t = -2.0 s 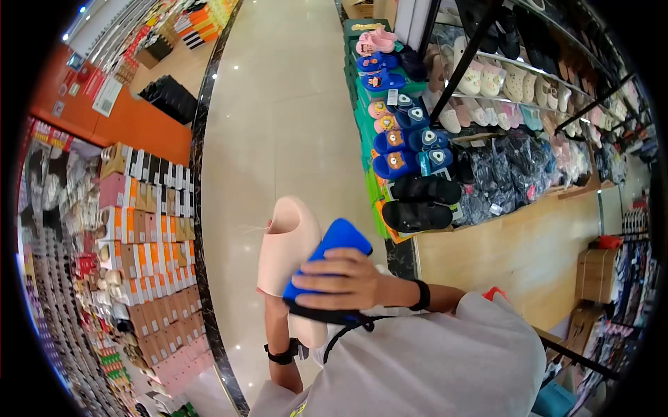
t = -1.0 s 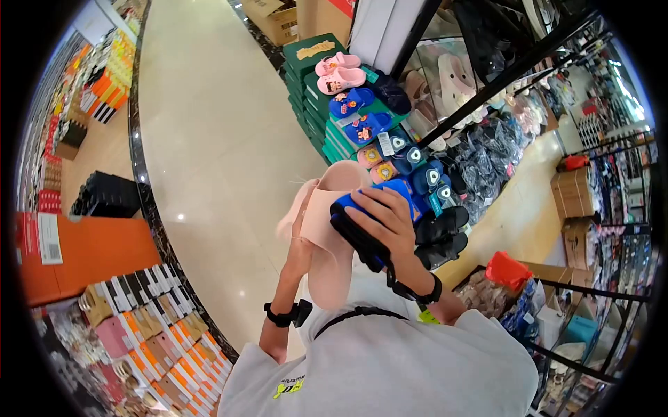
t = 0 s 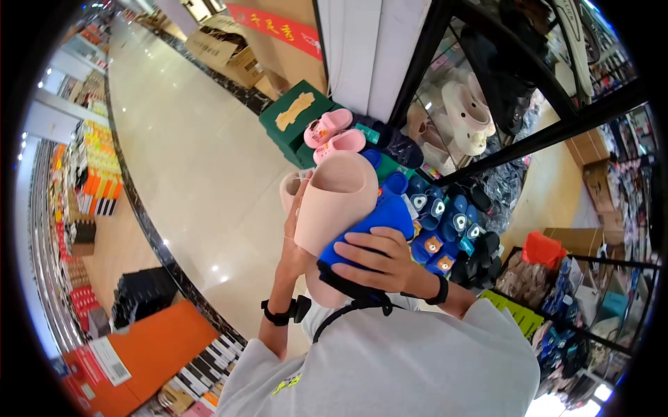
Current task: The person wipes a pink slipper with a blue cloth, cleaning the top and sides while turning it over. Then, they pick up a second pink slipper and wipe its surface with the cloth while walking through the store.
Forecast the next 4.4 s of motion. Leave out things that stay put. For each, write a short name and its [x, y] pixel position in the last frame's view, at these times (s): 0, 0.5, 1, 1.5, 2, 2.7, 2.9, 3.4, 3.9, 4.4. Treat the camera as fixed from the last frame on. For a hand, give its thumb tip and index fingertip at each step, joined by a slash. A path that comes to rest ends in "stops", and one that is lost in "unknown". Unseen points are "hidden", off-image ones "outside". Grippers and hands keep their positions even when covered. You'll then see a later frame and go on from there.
pair of pale pink slide slippers: [330, 217] [333, 172] [356, 165] [382, 179] [392, 180] [379, 173] [375, 175] [370, 178] [376, 178] [372, 186]
blue cloth with black edge: [368, 240] [353, 190] [390, 194] [428, 216] [407, 219] [408, 211] [410, 208] [411, 215] [396, 224] [412, 225]
left hand: [329, 212]/[306, 170] [323, 168]/[333, 137] [358, 162]/[365, 117] [377, 174]/[398, 127] [390, 180]/[403, 127] [375, 160]/[398, 128] [367, 158]/[396, 130] [374, 157]/[393, 129] [361, 162]/[397, 132] [360, 172]/[395, 136]
right hand: [353, 267]/[335, 263] [329, 207]/[313, 189] [373, 203]/[367, 175] [411, 210]/[422, 183] [385, 225]/[387, 202] [389, 212]/[392, 188] [393, 212]/[394, 189] [387, 214]/[395, 194] [375, 227]/[365, 209] [391, 227]/[387, 209]

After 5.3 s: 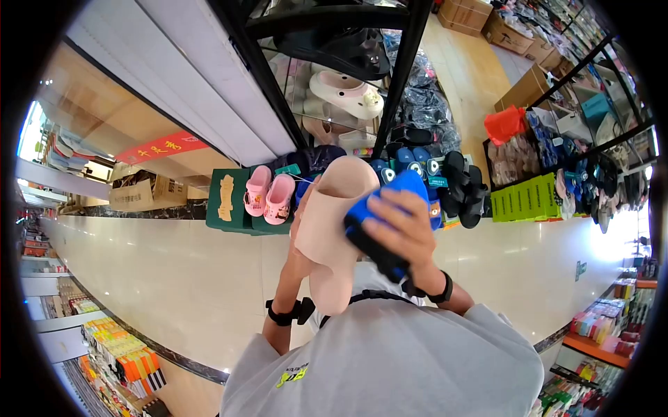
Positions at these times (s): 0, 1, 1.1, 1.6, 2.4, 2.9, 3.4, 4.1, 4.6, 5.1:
pair of pale pink slide slippers: [329, 227] [402, 218] [417, 218] [484, 232] [568, 254] [587, 216] [576, 165] [576, 113] [557, 74] hidden
blue cloth with black edge: [386, 221] [461, 268] [473, 271] [523, 281] [568, 288] [588, 235] [585, 182] [589, 119] [570, 83] [551, 44]
left hand: [336, 222]/[318, 175] [391, 224]/[386, 183] [406, 225]/[405, 184] [475, 243]/[482, 204] [582, 252]/[566, 222] [591, 208]/[580, 199] [581, 160]/[565, 152] [582, 112]/[560, 92] [563, 73]/[544, 62] unknown
right hand: [366, 234]/[363, 216] [442, 286]/[432, 269] [452, 288]/[449, 272] [507, 286]/[511, 270] [560, 292]/[567, 282] [581, 233]/[585, 224] [581, 186]/[581, 176] [587, 123]/[587, 114] [565, 85]/[568, 79] [548, 46]/[547, 38]

